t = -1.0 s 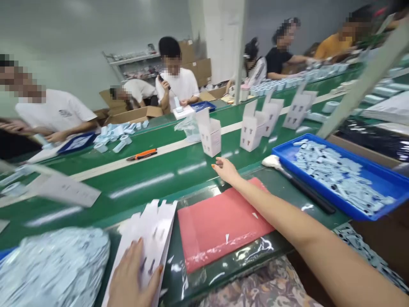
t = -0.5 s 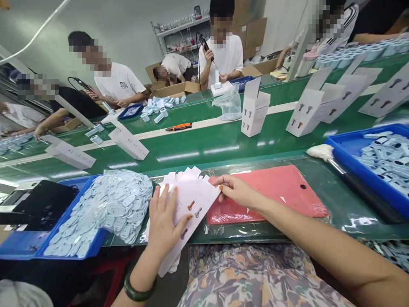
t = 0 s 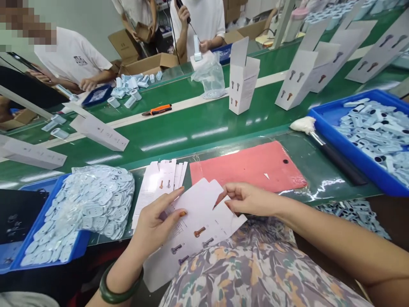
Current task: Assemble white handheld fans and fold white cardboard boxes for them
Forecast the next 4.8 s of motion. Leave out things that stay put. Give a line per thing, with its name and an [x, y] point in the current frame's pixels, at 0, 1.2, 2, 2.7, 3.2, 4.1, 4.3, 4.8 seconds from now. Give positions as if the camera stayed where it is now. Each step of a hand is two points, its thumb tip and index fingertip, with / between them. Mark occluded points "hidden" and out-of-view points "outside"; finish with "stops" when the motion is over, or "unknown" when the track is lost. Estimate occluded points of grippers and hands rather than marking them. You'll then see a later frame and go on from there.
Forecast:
white cardboard fan box: [192, 230] [211, 197] [220, 166] [233, 169] [234, 168] [211, 130] [225, 124] [240, 89]
left hand: [182, 209]/[184, 190] [215, 214]/[195, 160] [226, 178]/[243, 157] [235, 162]/[227, 134] [234, 164]/[234, 130] [188, 131]/[176, 121] [201, 126]/[200, 124] [171, 183]/[162, 167]
right hand: [222, 213]/[211, 208] [255, 198]/[240, 176] [241, 154]/[228, 139] [242, 179]/[252, 142] [238, 178]/[244, 145] [231, 166]/[226, 148] [225, 131]/[224, 123] [235, 103]/[251, 89]

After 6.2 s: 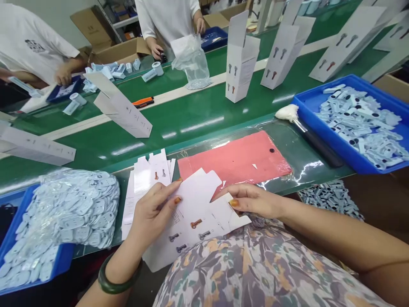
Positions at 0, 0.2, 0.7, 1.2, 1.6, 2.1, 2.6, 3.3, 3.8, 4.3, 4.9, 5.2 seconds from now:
white cardboard fan box: [195, 217] [196, 220] [210, 233] [197, 193] [205, 171] [206, 161] [198, 157] [227, 164] [239, 150] [225, 104] [250, 65] [250, 65]
white cardboard fan box: [148, 183] [148, 183] [148, 183] [148, 183] [148, 183] [148, 183] [148, 183] [148, 183] [148, 183] [148, 183] [151, 199] [150, 203]
left hand: [175, 196]/[180, 181] [182, 198]/[189, 183] [210, 232]/[217, 209] [197, 209]/[180, 158] [218, 193]/[199, 144] [218, 176]/[245, 155] [232, 189]/[198, 150] [227, 160]/[223, 136] [257, 189]/[217, 123] [218, 113]/[204, 111] [166, 197]/[148, 181] [171, 200]/[150, 178]
right hand: [229, 204]/[217, 210] [227, 206]/[218, 206] [226, 223]/[219, 217] [267, 180]/[255, 145] [279, 153]/[279, 113] [233, 152]/[231, 146] [237, 201]/[251, 80] [226, 185]/[242, 126] [278, 168]/[257, 88] [230, 95]/[230, 92] [231, 102]/[241, 90] [178, 158]/[175, 151]

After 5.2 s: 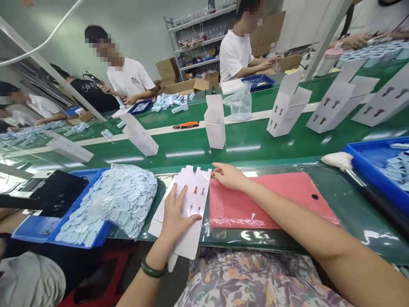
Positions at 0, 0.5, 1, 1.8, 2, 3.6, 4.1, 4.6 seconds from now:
white cardboard fan box: [185, 209] [192, 229] [206, 237] [216, 255] [217, 270] hidden hidden hidden
left hand: [197, 214]/[185, 187] [181, 197]/[177, 186] [200, 228]/[196, 217] [211, 225]/[217, 217] [218, 241]/[225, 222] unknown
right hand: [213, 176]/[211, 168] [208, 170]/[207, 172] [234, 207]/[231, 209] [254, 257]/[241, 244] [249, 263]/[239, 246] unknown

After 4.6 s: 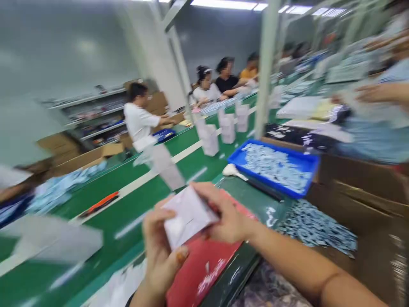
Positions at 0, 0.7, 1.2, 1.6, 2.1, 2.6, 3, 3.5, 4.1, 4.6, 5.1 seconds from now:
white cardboard fan box: [189, 216] [208, 226] [215, 211] [203, 208] [164, 196] [151, 176] [165, 168] stops
left hand: [176, 248]/[170, 224] [192, 234]/[182, 209] [142, 251]/[168, 200] [204, 250]/[166, 208] [145, 228]/[144, 222] outside outside outside outside outside outside/[120, 290]
right hand: [190, 253]/[183, 191] [206, 243]/[190, 213] [218, 242]/[192, 190] [214, 222]/[194, 182] [156, 207]/[163, 195] [152, 202]/[162, 182] [135, 275]/[138, 274] outside/[145, 306] outside [203, 299]/[195, 290] [192, 290]/[167, 279]

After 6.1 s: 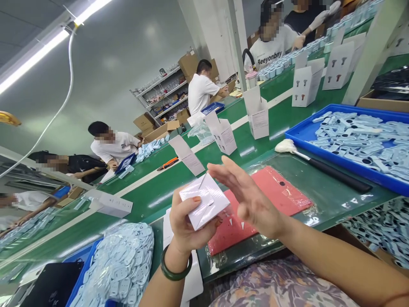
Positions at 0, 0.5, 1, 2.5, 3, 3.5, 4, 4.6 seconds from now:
white cardboard fan box: [204, 201] [228, 200] [232, 200] [188, 156] [193, 149] stops
white cardboard fan box: [174, 239] [174, 239] [174, 239] [178, 248] [180, 246] [187, 245] [222, 271] [202, 236]
left hand: [222, 216]/[204, 202] [218, 201]/[209, 185] [220, 202]/[214, 182] [193, 253]/[179, 233] [185, 249]/[170, 228] [178, 234]/[175, 219] [218, 280]/[224, 242] [209, 250]/[196, 204]
right hand: [230, 211]/[217, 164] [226, 216]/[216, 180] [228, 213]/[216, 182] [183, 169]/[191, 156] [189, 201]/[186, 198] [204, 210]/[202, 206] [243, 272]/[231, 262] [228, 223]/[219, 199]

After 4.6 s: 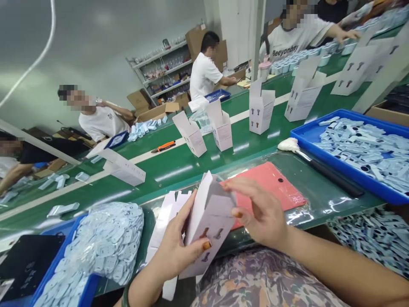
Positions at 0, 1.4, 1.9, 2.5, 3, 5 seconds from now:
white cardboard fan box: [208, 223] [227, 179] [232, 189] [224, 188] [204, 166] [191, 133]
white cardboard fan box: [165, 226] [165, 226] [165, 226] [165, 226] [165, 226] [194, 242]
left hand: [209, 237]/[196, 190] [211, 188]/[210, 179] [230, 185]/[225, 170] [196, 186]/[205, 157] [179, 175]/[176, 167] [180, 231]/[181, 216]
right hand: [236, 213]/[229, 187] [219, 210]/[227, 157] [235, 203]/[233, 169] [230, 213]/[230, 162] [207, 199]/[204, 184] [216, 226]/[208, 222]

